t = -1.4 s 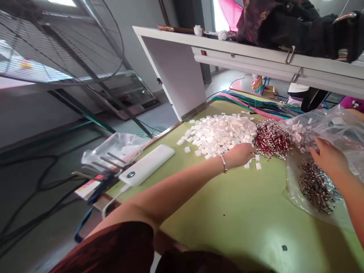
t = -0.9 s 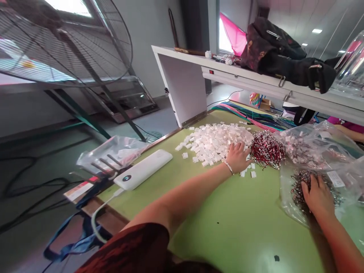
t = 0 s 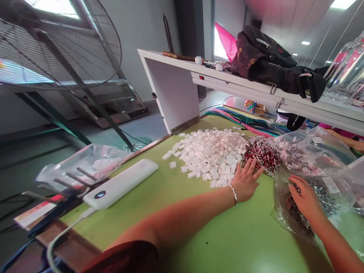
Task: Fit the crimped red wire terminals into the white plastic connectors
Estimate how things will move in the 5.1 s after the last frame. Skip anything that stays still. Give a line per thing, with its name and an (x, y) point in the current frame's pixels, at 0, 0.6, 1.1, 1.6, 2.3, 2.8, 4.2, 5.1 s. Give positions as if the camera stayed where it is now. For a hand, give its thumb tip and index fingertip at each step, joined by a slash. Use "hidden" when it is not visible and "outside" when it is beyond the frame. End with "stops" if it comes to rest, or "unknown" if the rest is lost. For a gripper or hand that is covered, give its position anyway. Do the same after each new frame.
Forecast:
red wire with metal terminals: hidden hidden hidden hidden hidden hidden (265, 209) (248, 251)
left hand: (259, 183)/(264, 167) (232, 169)/(237, 159) (228, 168)/(236, 159) (236, 168)/(237, 164) (256, 184)/(255, 187) (256, 174)/(258, 176) (265, 212)/(261, 217) (255, 178)/(256, 182)
right hand: (289, 184)/(287, 179) (248, 155)/(250, 148) (255, 168)/(253, 156) (262, 180)/(253, 168) (298, 203)/(292, 200) (294, 200)/(294, 206) (269, 209)/(269, 217) (300, 197)/(299, 199)

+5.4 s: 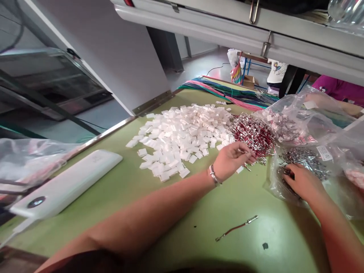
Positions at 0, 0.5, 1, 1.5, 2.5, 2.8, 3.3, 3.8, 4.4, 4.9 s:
red wire with metal terminals: (245, 162) (249, 181) (253, 177) (258, 172) (254, 183) (236, 220) stops
red wire with metal terminals: hidden hidden hidden hidden hidden hidden hidden (244, 165) (257, 178) (257, 177)
left hand: (251, 156)/(250, 157) (244, 175)/(246, 176) (257, 182)/(250, 176) (257, 173)/(260, 177) (255, 183)/(255, 186) (250, 175)/(250, 174) (253, 163)/(254, 167) (251, 159)/(250, 162) (260, 179)/(259, 184) (259, 178)/(258, 182)
right hand: (286, 173)/(286, 170) (292, 168)/(291, 169) (276, 174)/(270, 172) (271, 174)/(268, 173) (260, 185)/(260, 191) (259, 197)/(260, 204) (285, 174)/(284, 175) (283, 168)/(283, 172) (263, 176)/(264, 183) (265, 175)/(265, 181)

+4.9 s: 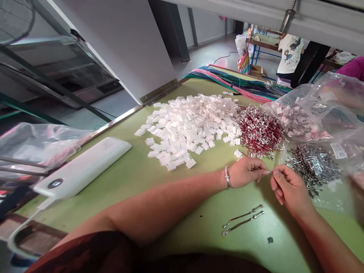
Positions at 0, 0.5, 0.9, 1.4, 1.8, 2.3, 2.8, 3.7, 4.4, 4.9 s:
red wire with metal terminals: (266, 172) (256, 168) (255, 196) stops
red wire with metal terminals: hidden hidden hidden (255, 151) (265, 169) (261, 179) (243, 219) stops
red wire with metal terminals: hidden hidden hidden hidden hidden hidden hidden (246, 155) (261, 159) (265, 166)
left hand: (267, 173)/(265, 178) (263, 185)/(259, 187) (255, 166)/(253, 165) (256, 149)/(258, 153) (264, 169)/(264, 172) (262, 180)/(262, 183) (250, 176)/(252, 177) (242, 153)/(245, 156) (260, 157)/(263, 160) (264, 167)/(266, 168)
right hand: (273, 171)/(273, 176) (264, 180)/(258, 173) (278, 173)/(276, 178) (291, 164)/(289, 164) (274, 174)/(268, 170) (267, 182)/(260, 187) (299, 166)/(296, 168) (290, 166)/(290, 167) (278, 170)/(274, 169) (274, 171)/(270, 171)

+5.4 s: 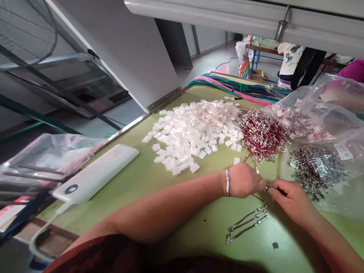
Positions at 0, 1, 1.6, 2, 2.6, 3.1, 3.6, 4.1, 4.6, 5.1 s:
red wire with metal terminals: (257, 171) (249, 196) stops
red wire with metal terminals: hidden hidden (251, 141) (265, 161) (267, 173) (264, 191) (247, 221) stops
red wire with metal terminals: hidden hidden (255, 169) (255, 169) (255, 169) (255, 169) (255, 169) (259, 160) (262, 175) (266, 169)
left hand: (258, 184)/(256, 185) (252, 149)/(248, 157) (251, 139)/(255, 142) (266, 162)/(264, 169) (268, 174)/(265, 178) (259, 192)/(256, 190) (250, 163)/(250, 166) (257, 160)/(260, 165) (267, 165)/(267, 167) (268, 170)/(265, 176)

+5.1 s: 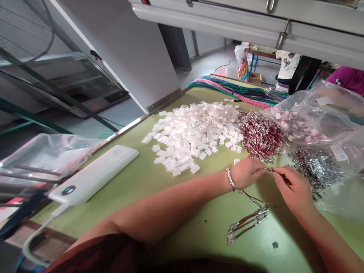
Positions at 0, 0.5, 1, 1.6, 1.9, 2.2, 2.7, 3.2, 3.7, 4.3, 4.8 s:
red wire with metal terminals: (267, 169) (267, 182) (262, 172) hidden hidden hidden hidden hidden hidden hidden hidden
white plastic connector: (237, 162) (237, 162) (237, 162) (240, 172) (239, 169) (234, 161) (246, 178) (246, 182) (247, 197) (249, 262) (249, 262)
white plastic connector: hidden hidden hidden hidden hidden hidden hidden hidden hidden (236, 150) (244, 174)
left hand: (268, 171)/(265, 177) (260, 184)/(258, 183) (256, 162)/(257, 168) (245, 177)/(237, 168) (238, 171)/(242, 165) (236, 165)/(239, 156) (249, 185)/(244, 175) (249, 188)/(245, 181) (247, 192)/(249, 182) (238, 158)/(240, 157) (248, 170)/(246, 170)
right hand: (276, 173)/(270, 174) (271, 182)/(265, 187) (276, 177)/(273, 172) (259, 231)/(260, 245) (244, 212)/(246, 220) (252, 182)/(249, 183) (258, 182)/(259, 189) (261, 185)/(259, 191) (254, 198)/(254, 208) (251, 183)/(249, 185) (255, 182)/(253, 185)

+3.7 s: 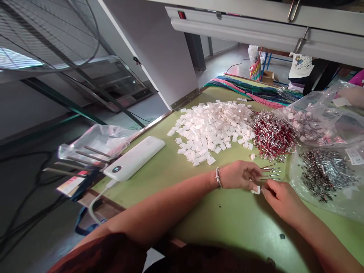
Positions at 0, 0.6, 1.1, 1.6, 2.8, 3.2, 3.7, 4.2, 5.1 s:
white plastic connector: (256, 190) (256, 246) stops
white plastic connector: hidden (247, 146) (254, 169) (256, 180) (240, 235) stops
white plastic connector: hidden hidden hidden hidden hidden (245, 158) (245, 158) (252, 166) (256, 176)
left hand: (257, 185)/(259, 177) (249, 154)/(251, 153) (258, 165)/(257, 165) (262, 183)/(258, 179) (241, 156)/(248, 158) (247, 160)/(247, 155) (247, 161)/(251, 158) (256, 166)/(256, 164) (261, 179)/(259, 176)
right hand: (263, 191)/(263, 200) (260, 178)/(259, 180) (265, 176)/(262, 179) (264, 182)/(264, 190) (264, 173)/(264, 173) (265, 174)/(267, 177) (264, 177)/(264, 180) (263, 176)/(264, 182) (258, 178)/(260, 188)

